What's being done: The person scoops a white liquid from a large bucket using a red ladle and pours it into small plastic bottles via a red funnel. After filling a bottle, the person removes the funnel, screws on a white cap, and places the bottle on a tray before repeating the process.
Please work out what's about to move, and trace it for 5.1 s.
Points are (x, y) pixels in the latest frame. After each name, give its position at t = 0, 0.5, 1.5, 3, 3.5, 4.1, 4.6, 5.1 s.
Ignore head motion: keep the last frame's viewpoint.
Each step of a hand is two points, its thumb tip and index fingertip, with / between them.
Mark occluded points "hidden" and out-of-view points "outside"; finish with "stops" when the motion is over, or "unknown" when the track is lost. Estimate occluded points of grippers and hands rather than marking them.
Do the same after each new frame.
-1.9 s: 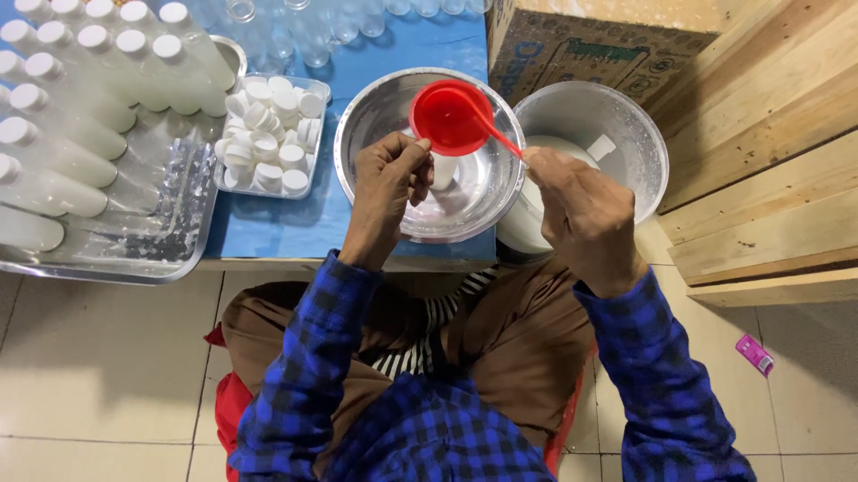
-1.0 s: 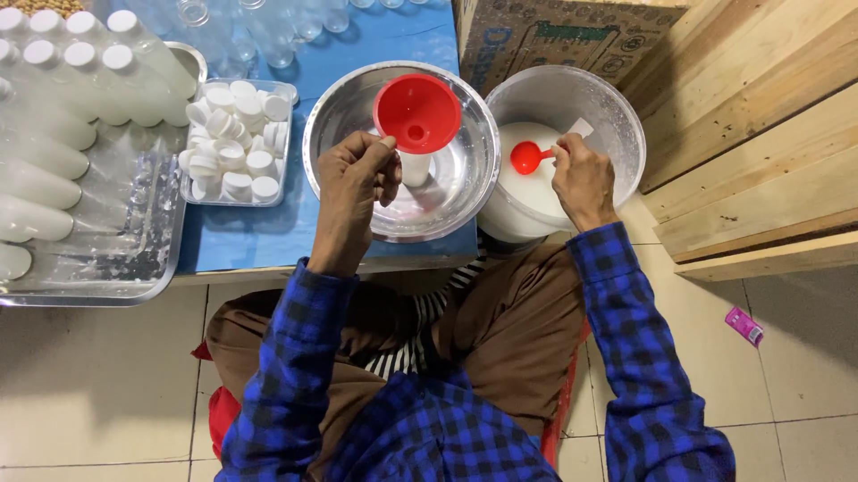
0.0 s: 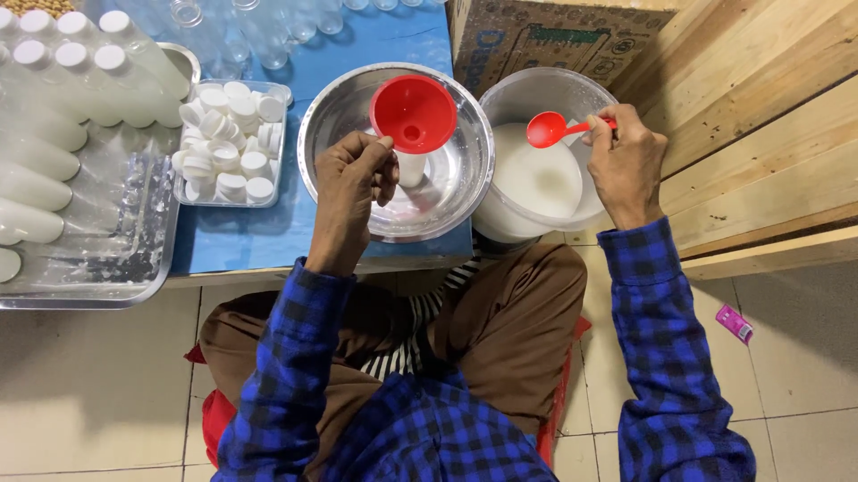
red plastic ladle: (564, 129) (550, 81) (439, 121) (535, 160) (535, 156) (485, 76) (481, 78) (539, 158)
right hand: (594, 117)/(596, 120) (627, 71)/(629, 78) (493, 170)/(486, 163) (552, 155)/(557, 153) (572, 146)/(571, 146) (547, 109)/(556, 93) (547, 140)/(546, 122) (564, 150)/(567, 149)

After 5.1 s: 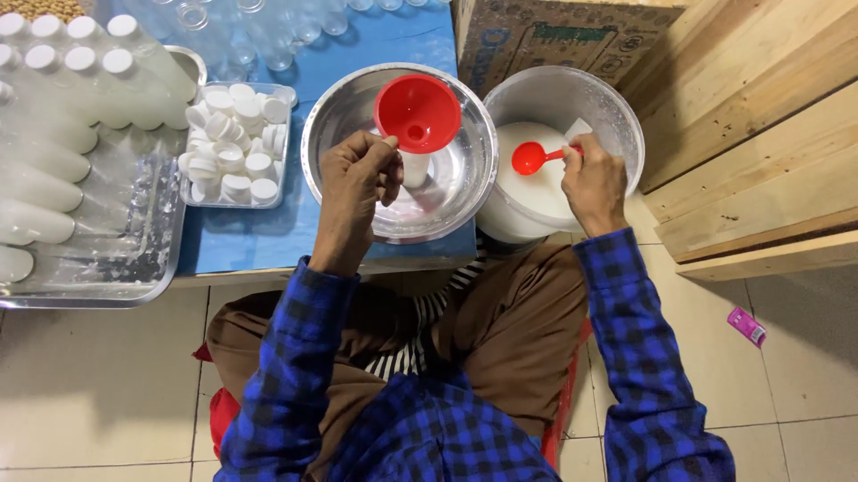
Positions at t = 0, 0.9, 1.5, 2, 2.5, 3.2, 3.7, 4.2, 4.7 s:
red plastic ladle: (542, 157) (540, 159) (546, 97) (443, 115) (442, 108) (458, 92) (402, 75) (411, 115) (399, 131)
red plastic funnel: (417, 115) (415, 114) (417, 114) (411, 120) (411, 121) (416, 103) (381, 92) (387, 140) (358, 129)
left hand: (392, 137)/(394, 158) (391, 138)/(393, 159) (392, 141)/(392, 162) (389, 140)/(394, 160) (387, 139)/(393, 160) (388, 122)/(398, 148) (356, 97)/(364, 115) (379, 130)/(379, 144) (316, 139)/(320, 135)
right hand: (567, 148)/(570, 147) (562, 150)/(565, 152) (622, 94)/(619, 93) (487, 148)/(486, 135) (494, 157)/(492, 144) (522, 152)/(524, 132) (455, 98)/(461, 82) (459, 130)/(472, 121) (456, 104)/(468, 102)

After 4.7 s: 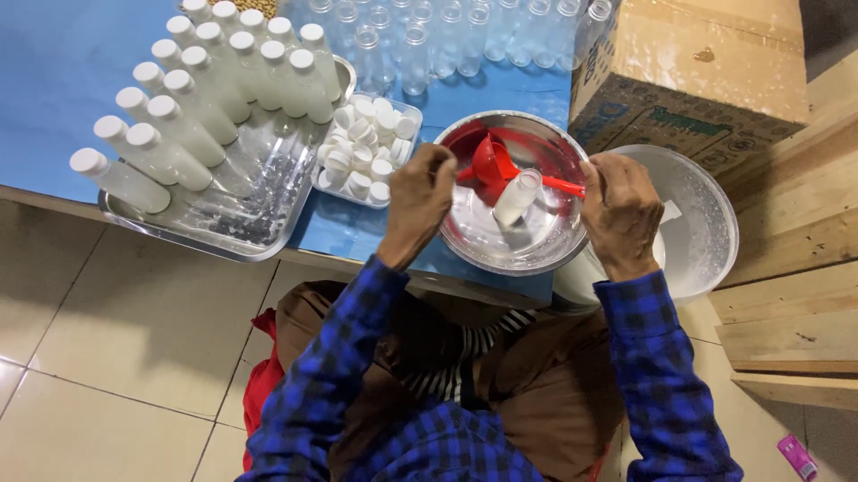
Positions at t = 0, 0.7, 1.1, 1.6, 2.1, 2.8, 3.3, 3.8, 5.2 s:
red plastic ladle: (516, 173) (500, 159) stops
white screw cap: hidden hidden hidden hidden (392, 129) (480, 110) (529, 175) stops
left hand: (451, 163)/(453, 160) (380, 163)/(377, 124) (380, 156)/(375, 126) (388, 158)/(385, 136) (390, 145)/(389, 125) (455, 160)/(448, 130) (534, 200)/(522, 169) (525, 190)/(530, 175) (534, 199)/(532, 184)
right hand: (581, 163)/(591, 164) (395, 157)/(393, 138) (390, 156)/(383, 135) (394, 156)/(382, 128) (392, 143)/(385, 113) (468, 126)/(479, 86) (526, 184)/(527, 174) (518, 183)/(518, 163) (525, 190)/(518, 166)

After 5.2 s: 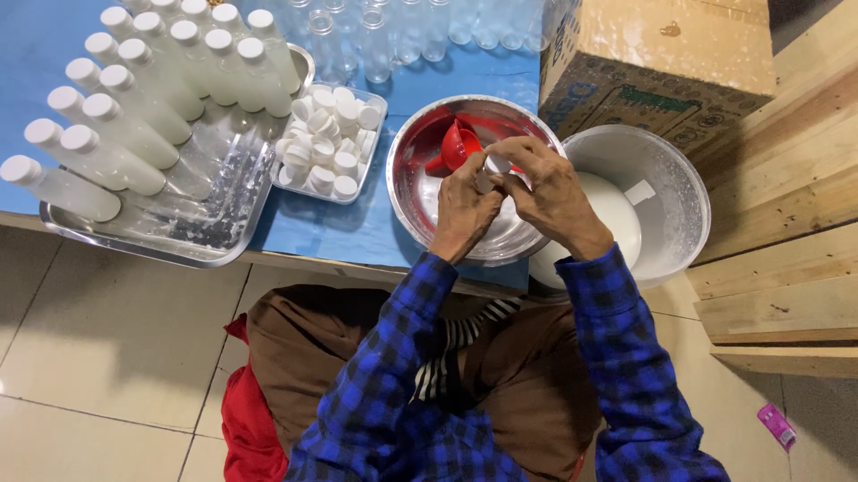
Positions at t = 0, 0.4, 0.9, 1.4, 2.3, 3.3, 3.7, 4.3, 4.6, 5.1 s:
small plastic bottle of white liquid: (487, 178) (487, 179) (489, 182) (488, 183) (489, 183) (491, 182) (494, 182) (499, 182) (504, 181) (367, 198)
white screw cap: (497, 163) (497, 166) (497, 170) (497, 172) (498, 169) (500, 171) (502, 169) (506, 168) (513, 167) (383, 170)
left hand: (505, 185)/(501, 170) (509, 186)/(500, 173) (513, 187)/(500, 179) (514, 188)/(501, 178) (500, 194)/(500, 172) (493, 195)/(499, 175) (488, 199)/(499, 173) (497, 206)/(503, 155) (506, 199)/(509, 150) (398, 194)/(378, 152)
right hand: (494, 176)/(485, 152) (497, 183)/(486, 153) (504, 184)/(484, 164) (500, 182)/(484, 167) (486, 189)/(480, 153) (488, 180)/(496, 162) (486, 178)/(501, 163) (499, 184)/(498, 153) (502, 179)/(506, 149) (369, 181)/(366, 148)

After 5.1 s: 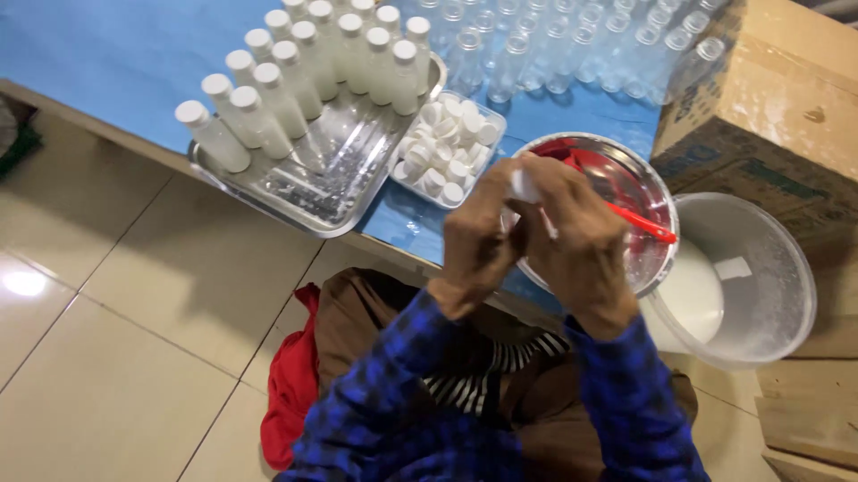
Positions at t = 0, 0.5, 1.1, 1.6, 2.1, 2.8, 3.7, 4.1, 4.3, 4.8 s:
small plastic bottle of white liquid: (517, 208) (289, 154) (262, 146) (251, 149) (242, 144) (241, 141) (240, 143) (240, 152) stops
white screw cap: (526, 183) (279, 136) (249, 128) (233, 127) (225, 123) (224, 119) (223, 123) stops
left hand: (527, 209)/(523, 166) (310, 148)/(273, 130) (281, 140)/(237, 126) (248, 160)/(234, 159) (254, 162)/(257, 162) (263, 157)/(275, 160) (265, 158)/(274, 172) (269, 156)/(279, 178) (287, 141)/(299, 167) (464, 73)/(465, 50)
right hand: (511, 191)/(522, 161) (332, 178)/(327, 152) (299, 182)/(287, 172) (299, 191)/(274, 171) (304, 201)/(273, 173) (302, 203)/(292, 195) (307, 196)/(292, 182) (301, 202)/(291, 171) (319, 196)/(310, 160) (521, 58)/(522, 44)

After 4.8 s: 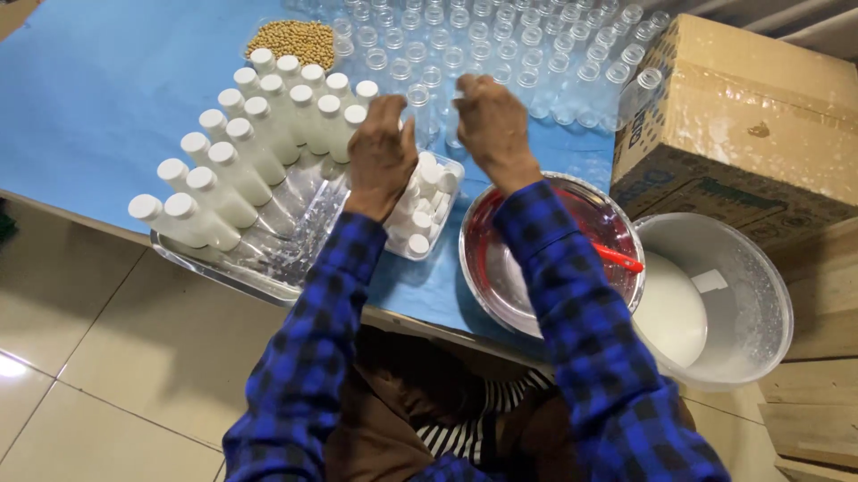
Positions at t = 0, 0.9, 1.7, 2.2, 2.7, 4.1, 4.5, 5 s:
empty clear plastic bottle: (459, 123) (463, 121) (598, 157) (606, 160) (609, 168) (613, 157) stops
empty clear plastic bottle: (421, 116) (432, 109) (533, 126) (579, 144) (573, 158) (589, 155) hidden hidden
empty clear plastic bottle: hidden hidden hidden (529, 98) (529, 98) (517, 105) (515, 110) (513, 144)
empty clear plastic bottle: hidden hidden hidden (504, 96) (504, 96) (493, 108) (491, 112) (482, 151)
left hand: (407, 123)/(405, 103) (429, 109)/(429, 92) (543, 117)/(546, 95) (589, 143)/(591, 122) (578, 168)/(593, 138) (493, 89)/(504, 74) (499, 95)/(502, 86) (491, 139)/(492, 123)
right hand: (463, 102)/(462, 89) (467, 105)/(468, 94) (602, 136)/(621, 119) (604, 147)/(622, 135) (611, 161)/(618, 135) (522, 97)/(527, 78) (525, 106)/(530, 90) (513, 137)/(521, 114)

